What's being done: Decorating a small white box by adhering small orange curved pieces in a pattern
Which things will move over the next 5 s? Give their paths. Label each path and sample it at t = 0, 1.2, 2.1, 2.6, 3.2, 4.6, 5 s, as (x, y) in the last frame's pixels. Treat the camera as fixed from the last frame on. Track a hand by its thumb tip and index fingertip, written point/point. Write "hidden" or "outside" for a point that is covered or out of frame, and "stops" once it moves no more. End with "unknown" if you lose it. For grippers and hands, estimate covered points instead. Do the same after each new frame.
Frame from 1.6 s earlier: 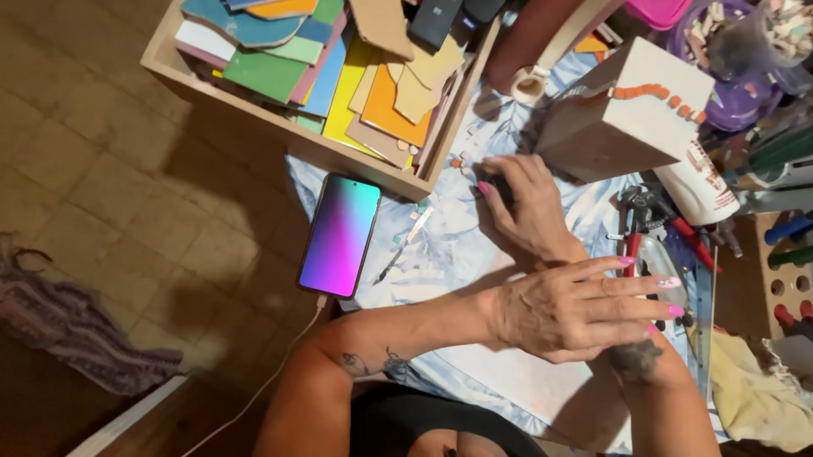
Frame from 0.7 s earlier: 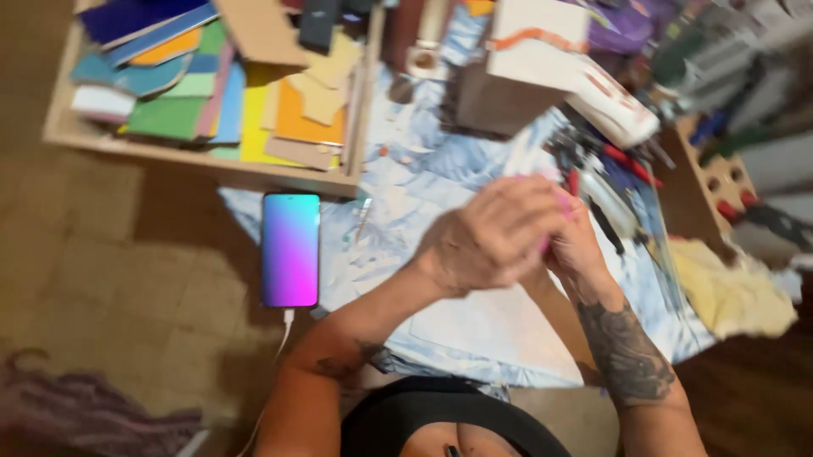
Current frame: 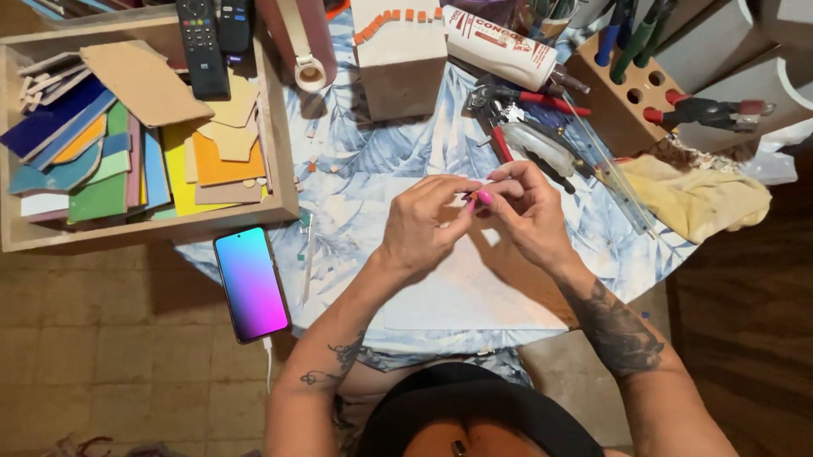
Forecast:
small orange tile piece: (475, 194) hidden hidden hidden (481, 288) hidden hidden
left hand: (471, 205)/(479, 187) (477, 357)/(469, 299) (479, 369)/(467, 301) (484, 315)/(496, 279) (468, 307)/(476, 291) (481, 364)/(473, 309) (483, 369)/(470, 304)
right hand: (482, 196)/(492, 178) (489, 271)/(500, 270) (416, 221)/(427, 219) (520, 299)/(515, 316) (492, 278)/(483, 297) (402, 220)/(417, 220) (526, 302)/(538, 305)

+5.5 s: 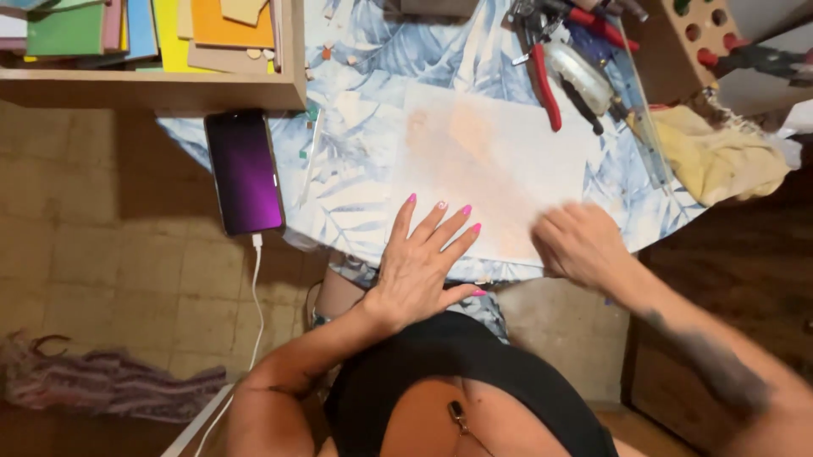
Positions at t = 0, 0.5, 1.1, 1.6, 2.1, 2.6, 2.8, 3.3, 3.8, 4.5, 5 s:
small orange tile piece: hidden (488, 215) (488, 215) (490, 219) (493, 223) (495, 226) (493, 224) (516, 203) outside outside hidden
left hand: (484, 295)/(479, 229) (484, 236)/(493, 202) (482, 232)/(493, 204) (468, 274)/(468, 227) (470, 283)/(467, 226) (488, 238)/(505, 211) (486, 238)/(504, 208) (516, 218)/(533, 183) (503, 49)/outside (495, 129)/(505, 111) (494, 131)/(512, 122)
right hand: (537, 238)/(545, 237) (495, 208)/(484, 228) (498, 210)/(480, 232) (516, 223)/(525, 222) (542, 242)/(547, 238) (503, 219)/(489, 237) (500, 220)/(485, 238) (521, 187)/(508, 205) outside outside (327, 73)/(329, 57)

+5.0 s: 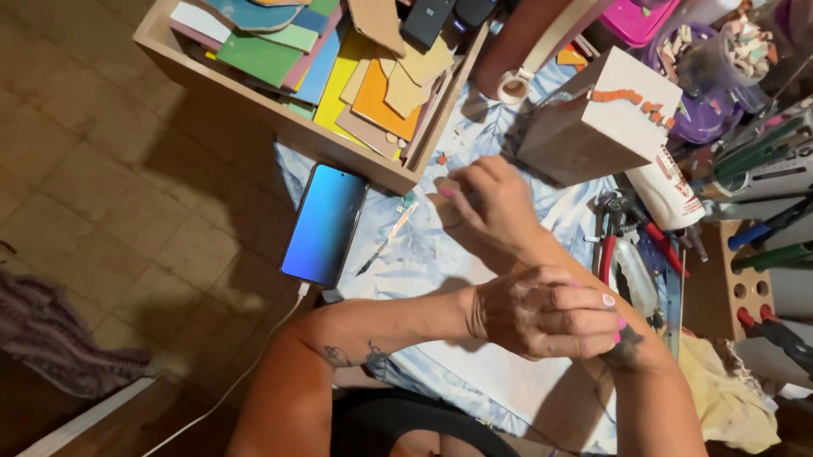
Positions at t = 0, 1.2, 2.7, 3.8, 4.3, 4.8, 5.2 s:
small orange tile piece: hidden (599, 331) (481, 179) stops
small orange tile piece: hidden hidden (524, 267) (567, 354) hidden hidden hidden
left hand: (600, 342)/(614, 338) (582, 345)/(624, 321) (512, 305)/(531, 284) (562, 368)/(576, 359) (514, 447)/(528, 396) outside/(516, 392) (529, 440)/(541, 389)
right hand: (448, 190)/(456, 177) (607, 339)/(598, 334) (527, 276)/(526, 265) (571, 351)/(551, 361) (546, 396)/(557, 397) (499, 279)/(510, 282) (587, 429)/(577, 425)

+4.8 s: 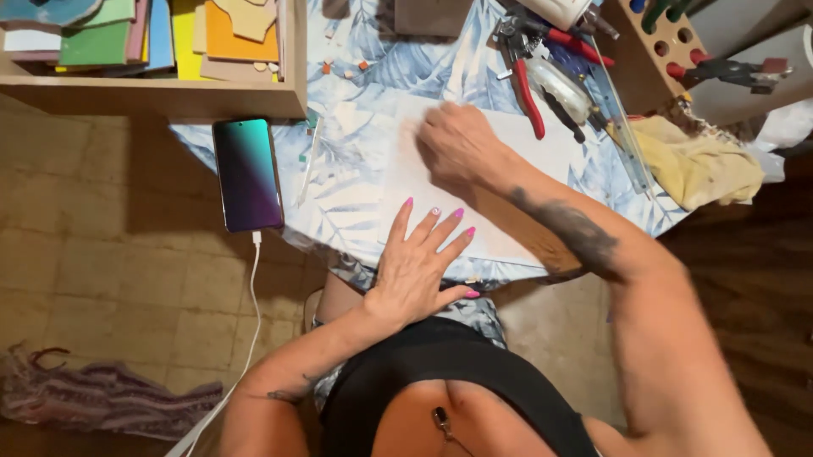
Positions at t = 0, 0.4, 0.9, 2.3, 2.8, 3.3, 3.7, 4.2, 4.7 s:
left hand: (476, 296)/(473, 232) (490, 260)/(484, 213) (482, 231)/(503, 205) (487, 235)/(488, 215) (483, 297)/(472, 227) (478, 300)/(474, 228) (480, 299)/(474, 228) (487, 244)/(497, 213) (479, 239)/(498, 212)
right hand: (423, 147)/(434, 145) (549, 233)/(546, 237) (503, 217)/(497, 232) (489, 219)/(488, 235) (449, 175)/(458, 181) (522, 243)/(531, 244) (476, 196)/(485, 196) (508, 228)/(495, 248) (504, 225)/(484, 239)

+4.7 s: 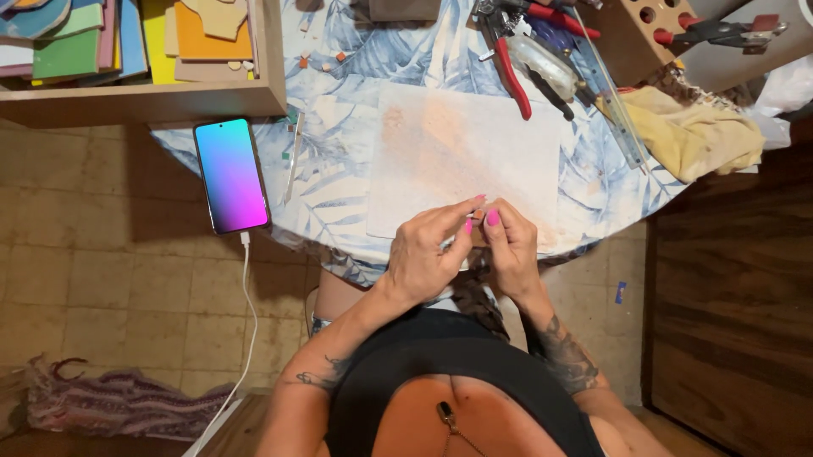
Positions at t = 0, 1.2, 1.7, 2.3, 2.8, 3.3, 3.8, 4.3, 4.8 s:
small orange tile piece: (480, 216) (467, 175) (467, 179) (466, 183) (467, 189) (469, 195) (470, 200) (468, 192) hidden
left hand: (465, 226)/(483, 198) (460, 184)/(465, 164) (461, 188)/(463, 168) (459, 197)/(464, 175) (457, 262)/(443, 208) (460, 259)/(445, 212) (465, 228)/(469, 188) (458, 209)/(469, 191) (460, 212)/(463, 197)
right hand: (490, 210)/(472, 226) (482, 163)/(469, 188) (483, 172)/(466, 194) (467, 184)/(465, 197) (433, 156)/(440, 151) (537, 234)/(540, 234) (475, 194)/(467, 216) (473, 191)/(467, 205) (466, 194)/(464, 214)

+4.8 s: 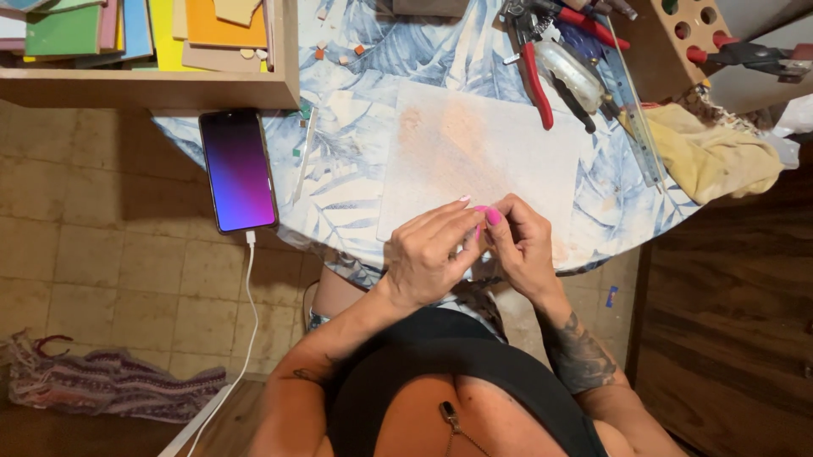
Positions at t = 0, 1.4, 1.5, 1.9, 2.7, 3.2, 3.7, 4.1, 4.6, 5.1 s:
white sandpaper sheet with orange dust: (480, 169) (480, 169) (480, 169) (480, 169) (480, 169) (480, 169) (480, 169) (493, 186) (329, 206) (5, 19)
left hand: (481, 228)/(487, 214) (480, 267)/(466, 217) (479, 268)/(465, 219) (480, 277)/(466, 219) (449, 170)/(446, 113) (372, 159)/(438, 122) (384, 215)/(358, 177) (400, 214)/(394, 174) (200, 287)/(191, 249) (47, 97)/outside
right hand: (488, 209)/(483, 229) (502, 213)/(514, 212) (452, 167)/(462, 165) (547, 254)/(551, 248) outside (469, 238)/(473, 162) (594, 199)/(611, 177) (608, 200)/(612, 182) (633, 200)/(632, 197) (638, 212)/(631, 205)

